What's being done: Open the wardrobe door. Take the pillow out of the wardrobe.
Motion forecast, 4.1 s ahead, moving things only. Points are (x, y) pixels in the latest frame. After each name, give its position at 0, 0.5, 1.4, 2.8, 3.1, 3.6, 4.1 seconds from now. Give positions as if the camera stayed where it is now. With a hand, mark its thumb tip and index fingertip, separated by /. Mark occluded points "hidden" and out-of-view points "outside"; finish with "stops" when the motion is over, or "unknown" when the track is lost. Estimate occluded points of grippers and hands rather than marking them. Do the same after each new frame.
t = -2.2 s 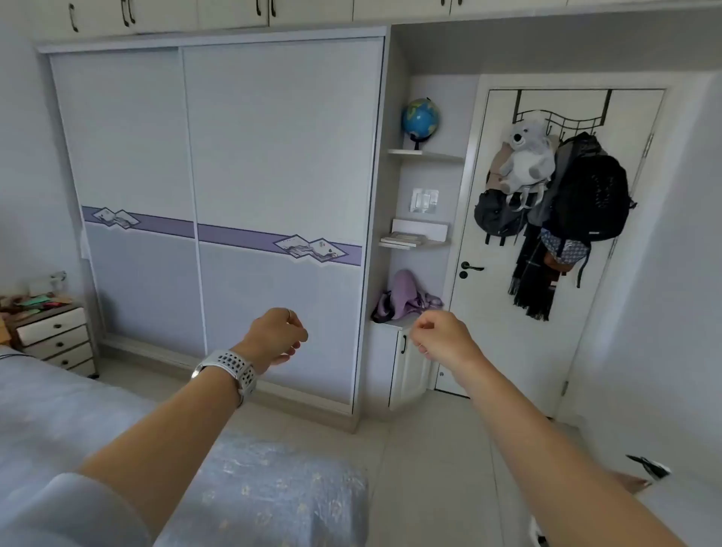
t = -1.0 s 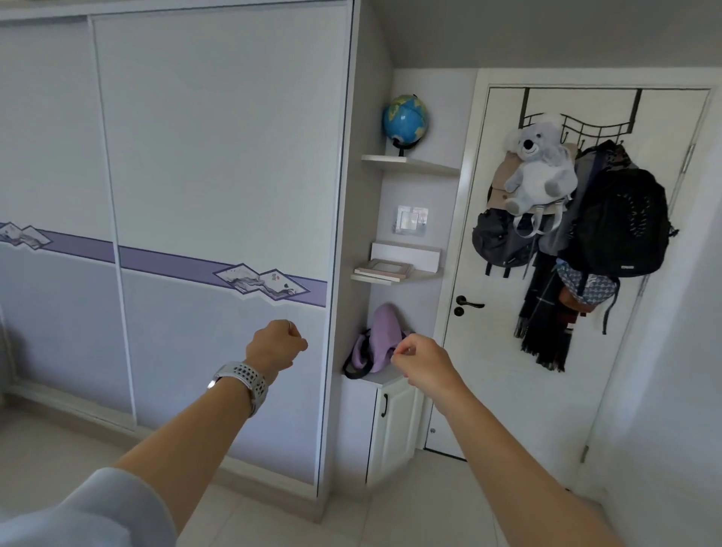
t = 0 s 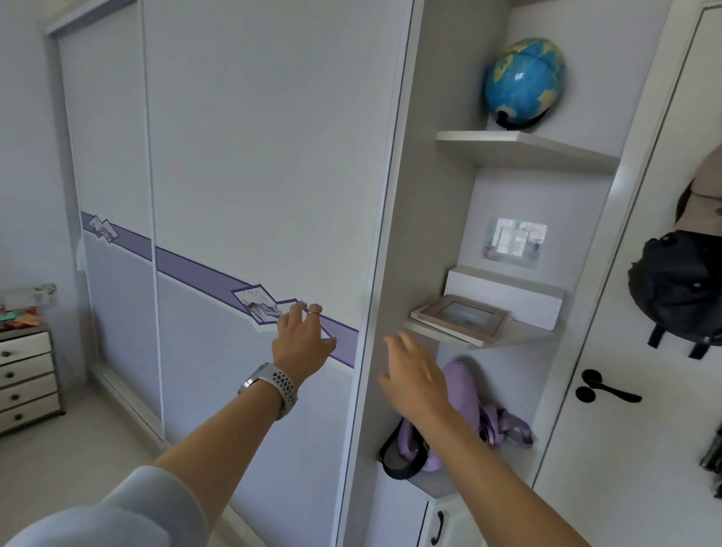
white sliding wardrobe door with purple stripe: (259, 259) (273, 243) (258, 237) (191, 219) (185, 215) (230, 263) (230, 263)
left hand: (334, 336)/(316, 308) (366, 280)/(360, 242) (330, 269)/(323, 235) (248, 243)/(239, 217) (245, 247)/(237, 216) (248, 269)/(247, 234) (308, 297)/(314, 276)
right hand: (386, 368)/(387, 343) (360, 272)/(363, 246) (314, 253)/(323, 223) (237, 232)/(238, 209) (232, 235)/(232, 210) (252, 247)/(259, 218) (312, 290)/(319, 270)

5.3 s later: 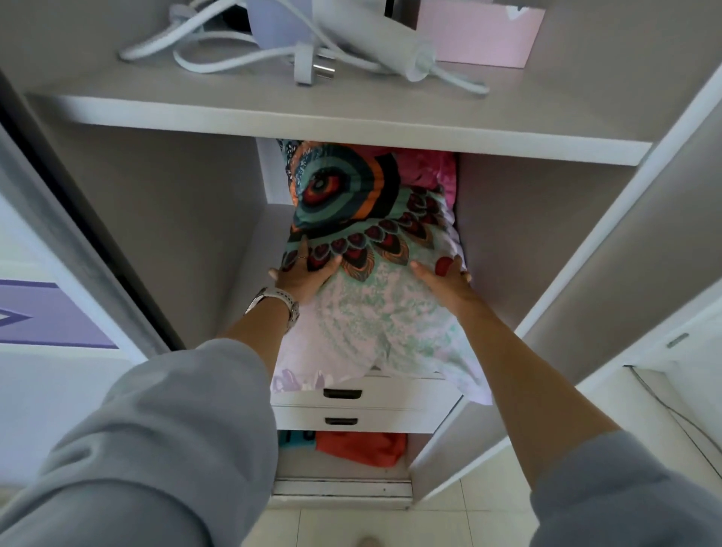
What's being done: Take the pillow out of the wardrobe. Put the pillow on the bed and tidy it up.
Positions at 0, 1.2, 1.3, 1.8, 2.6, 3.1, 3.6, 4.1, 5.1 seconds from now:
colorful patterned pillow: (372, 265) (366, 278) (366, 285) (345, 316) (333, 438) outside hidden hidden hidden
left hand: (339, 255)/(308, 234) (351, 289)/(319, 276) (347, 305)/(316, 293) (324, 397)/(292, 384) outside unknown
right hand: (410, 262)/(458, 257) (420, 295)/(445, 275) (425, 307)/(450, 282) (449, 366)/(479, 321) (639, 537)/(617, 429) unknown

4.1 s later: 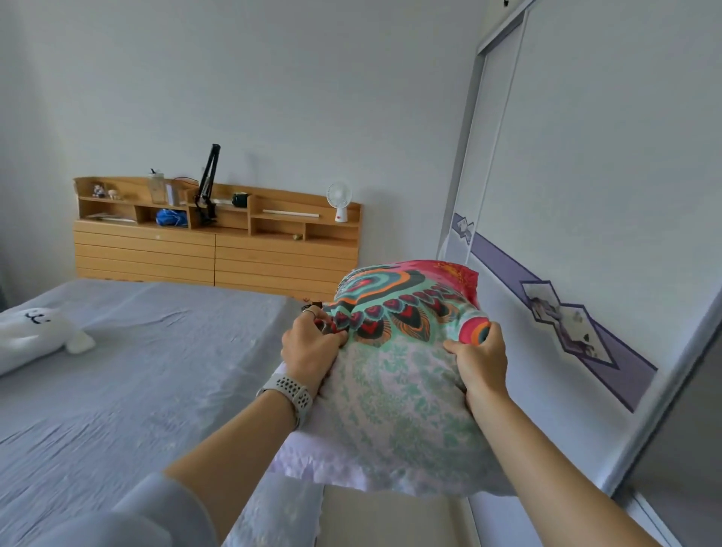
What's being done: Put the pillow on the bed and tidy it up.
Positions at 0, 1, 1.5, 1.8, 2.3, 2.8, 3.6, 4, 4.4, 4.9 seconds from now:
colorful patterned pillow: (395, 361) (328, 266) (300, 242) (286, 238) (268, 233) (257, 244) (241, 277) stops
left hand: (348, 332)/(334, 324) (302, 257)/(295, 255) (280, 234)/(275, 234) (269, 232)/(265, 233) (254, 232)/(252, 232) (246, 244)/(244, 245) (240, 285)/(240, 286) (233, 290)/(225, 297) (234, 281)/(222, 282) (238, 281)/(227, 279)
right hand: (446, 339)/(473, 325) (344, 251)/(352, 244) (312, 229)/(316, 222) (293, 225)/(293, 219) (274, 224)/(271, 218) (261, 236)/(257, 230) (250, 276)/(249, 271) (252, 275)/(253, 271) (241, 278)/(234, 273) (231, 270)/(228, 263)

